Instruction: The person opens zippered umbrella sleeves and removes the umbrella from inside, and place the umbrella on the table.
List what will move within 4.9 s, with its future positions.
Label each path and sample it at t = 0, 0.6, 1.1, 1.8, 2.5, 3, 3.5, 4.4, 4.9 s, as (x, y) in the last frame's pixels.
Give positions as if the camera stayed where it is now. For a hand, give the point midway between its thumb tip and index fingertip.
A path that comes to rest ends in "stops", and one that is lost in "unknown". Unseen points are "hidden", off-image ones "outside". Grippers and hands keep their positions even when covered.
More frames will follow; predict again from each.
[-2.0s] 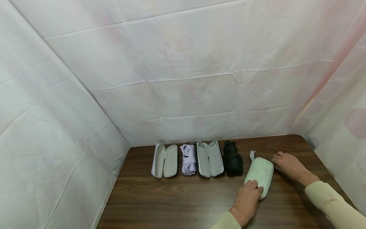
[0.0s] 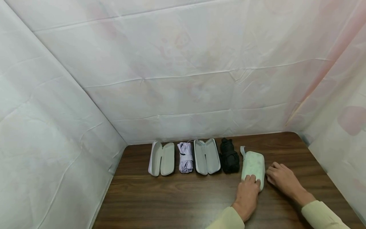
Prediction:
left hand: (258, 189) (259, 190) (258, 188) (260, 187) (263, 187) (265, 187) (264, 186) (267, 187) (268, 186)
right hand: (268, 176) (268, 180) (269, 183) (270, 187) (269, 192) (272, 193) (275, 192) (273, 197) (274, 197)

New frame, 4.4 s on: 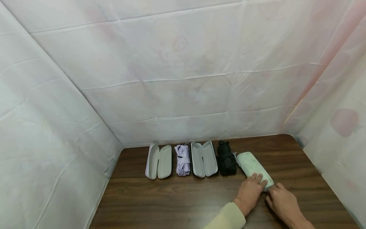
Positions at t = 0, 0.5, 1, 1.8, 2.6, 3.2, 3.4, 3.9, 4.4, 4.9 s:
mint green zippered umbrella case: (254, 171) (255, 171) (258, 175) (260, 178) stops
right hand: (270, 199) (270, 199) (280, 202) (285, 204) (280, 208) (272, 204) (273, 203) (278, 202) (280, 195) (276, 197)

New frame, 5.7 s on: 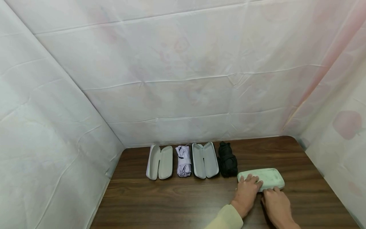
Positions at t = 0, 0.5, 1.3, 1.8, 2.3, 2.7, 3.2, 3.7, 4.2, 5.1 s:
mint green zippered umbrella case: (261, 180) (261, 180) (261, 180) (261, 181) (261, 183) (261, 184) (262, 186) (262, 187) (261, 190) (260, 191)
right hand: (265, 200) (264, 199) (265, 181) (265, 181) (266, 183) (267, 185) (267, 187) (268, 190) (267, 193) (268, 199)

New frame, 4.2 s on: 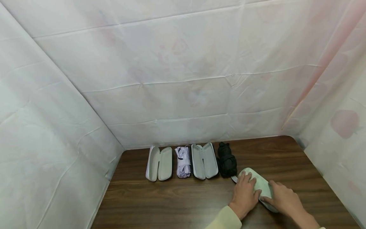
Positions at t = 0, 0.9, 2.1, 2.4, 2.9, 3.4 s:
left hand: (260, 186) (258, 187) (277, 208) (276, 209) (278, 206) (277, 205)
right hand: (266, 193) (268, 199) (273, 198) (274, 199) unknown

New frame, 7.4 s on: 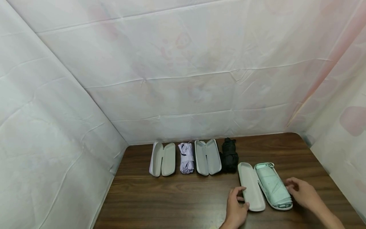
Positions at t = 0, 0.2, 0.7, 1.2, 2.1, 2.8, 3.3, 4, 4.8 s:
mint green zippered umbrella case: (262, 187) (263, 187) (262, 188) (263, 188) (264, 187) (265, 179) (265, 175) (264, 169) hidden
mint green folded umbrella: (274, 186) (274, 186) (273, 186) (273, 185) (273, 180) (284, 166) (288, 161) (291, 160) hidden
left hand: (248, 199) (249, 199) (250, 199) (251, 199) (254, 199) (256, 192) (256, 188) (256, 180) unknown
right hand: (286, 187) (279, 186) (276, 191) (274, 190) (276, 184) (286, 168) (290, 164) (294, 163) unknown

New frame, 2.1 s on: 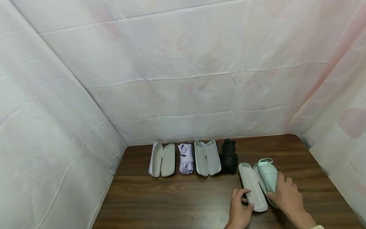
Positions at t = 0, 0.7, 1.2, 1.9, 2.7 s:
mint green zippered umbrella case: (263, 188) (264, 180) (265, 176) (263, 170) hidden
mint green folded umbrella: (273, 181) (283, 167) (288, 162) (290, 162) hidden
left hand: (254, 200) (255, 193) (256, 189) (255, 181) unknown
right hand: (276, 186) (286, 170) (289, 165) (293, 164) unknown

